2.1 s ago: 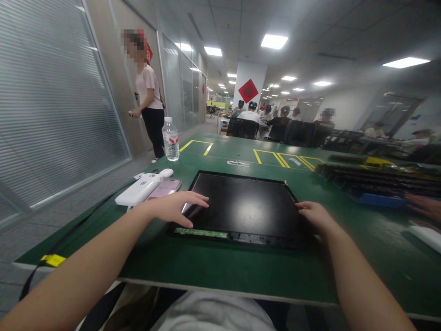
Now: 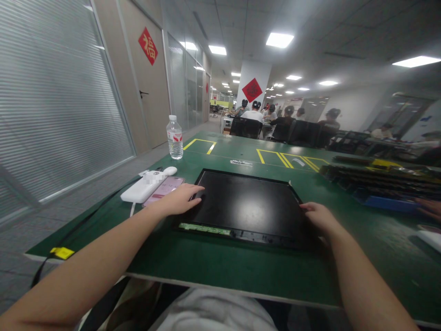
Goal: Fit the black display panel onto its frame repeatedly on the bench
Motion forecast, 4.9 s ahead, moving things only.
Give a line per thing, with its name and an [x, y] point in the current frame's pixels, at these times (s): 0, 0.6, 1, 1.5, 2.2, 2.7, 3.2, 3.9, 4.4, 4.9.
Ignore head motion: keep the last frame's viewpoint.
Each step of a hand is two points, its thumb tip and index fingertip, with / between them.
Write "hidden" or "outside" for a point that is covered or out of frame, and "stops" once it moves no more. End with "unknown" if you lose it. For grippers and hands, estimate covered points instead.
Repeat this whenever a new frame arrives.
left hand: [202, 199]/[206, 191] [187, 196]/[204, 194] [189, 197]/[203, 198] [191, 197]/[202, 198] [193, 197]/[203, 197] [192, 197]/[203, 192] [189, 197]/[203, 191] [195, 192]/[200, 181] [202, 189]/[198, 179] [204, 191]/[202, 179]

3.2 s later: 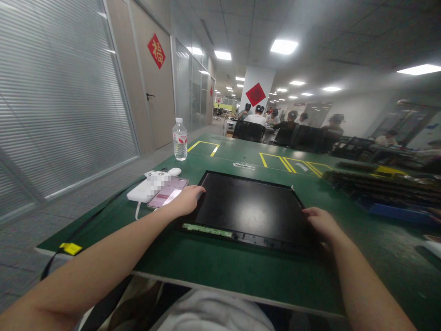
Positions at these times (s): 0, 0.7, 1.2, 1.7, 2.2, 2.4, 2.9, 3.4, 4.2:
left hand: [192, 198]/[206, 193] [198, 193]/[203, 183] [206, 191]/[202, 181] [207, 193]/[205, 180] [208, 193]/[205, 180] [208, 192]/[205, 180] [207, 193]/[205, 179] [206, 192]/[207, 179] [208, 188]/[207, 174]

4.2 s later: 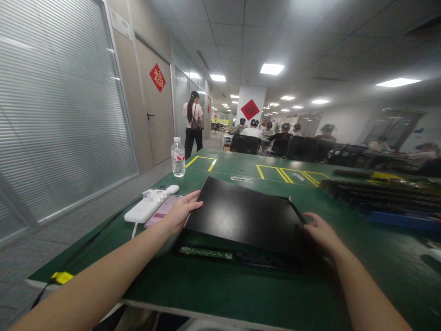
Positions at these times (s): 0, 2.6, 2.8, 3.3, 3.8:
black display panel: [247, 213] [331, 207] [330, 210] [325, 209] [323, 209]
left hand: [205, 206]/[205, 191] [209, 224]/[212, 212] stops
right hand: [304, 226]/[302, 216] [365, 222]/[374, 220] [360, 222]/[368, 222] [348, 224]/[356, 222] [340, 225]/[349, 222]

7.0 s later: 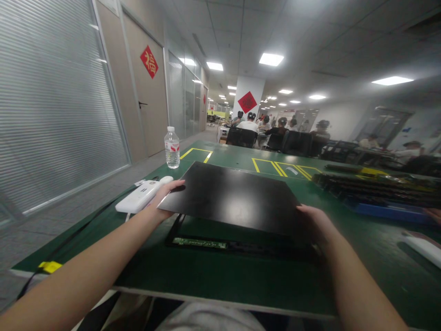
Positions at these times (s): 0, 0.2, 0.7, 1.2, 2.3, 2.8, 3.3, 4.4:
black display panel: [236, 195] [233, 194] [236, 197] [238, 201] [239, 205] stops
left hand: [186, 183]/[191, 181] [185, 181]/[193, 176] [192, 187]/[198, 179] [196, 192]/[201, 186] [201, 196]/[198, 190] stops

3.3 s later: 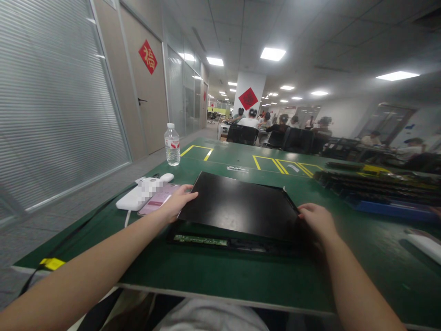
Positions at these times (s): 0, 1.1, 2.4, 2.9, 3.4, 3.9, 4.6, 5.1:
right hand: [303, 211]/[298, 210] [303, 215]/[296, 213] [304, 214]/[297, 210] [303, 215]/[297, 209] [303, 214]/[297, 210] [293, 214]/[287, 210] stops

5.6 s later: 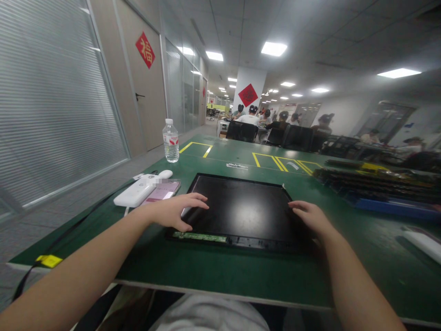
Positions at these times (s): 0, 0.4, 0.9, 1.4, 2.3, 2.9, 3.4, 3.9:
left hand: [191, 229]/[209, 210] [195, 202]/[199, 196] [189, 201]/[197, 198] [189, 200]/[198, 196] [190, 196]/[199, 186] [195, 189]/[192, 181] [196, 198]/[200, 191] [202, 195]/[198, 195]
right hand: [294, 210]/[288, 206] [299, 217]/[293, 211] [300, 220]/[291, 210] [300, 220]/[291, 210] [299, 214]/[293, 211] stops

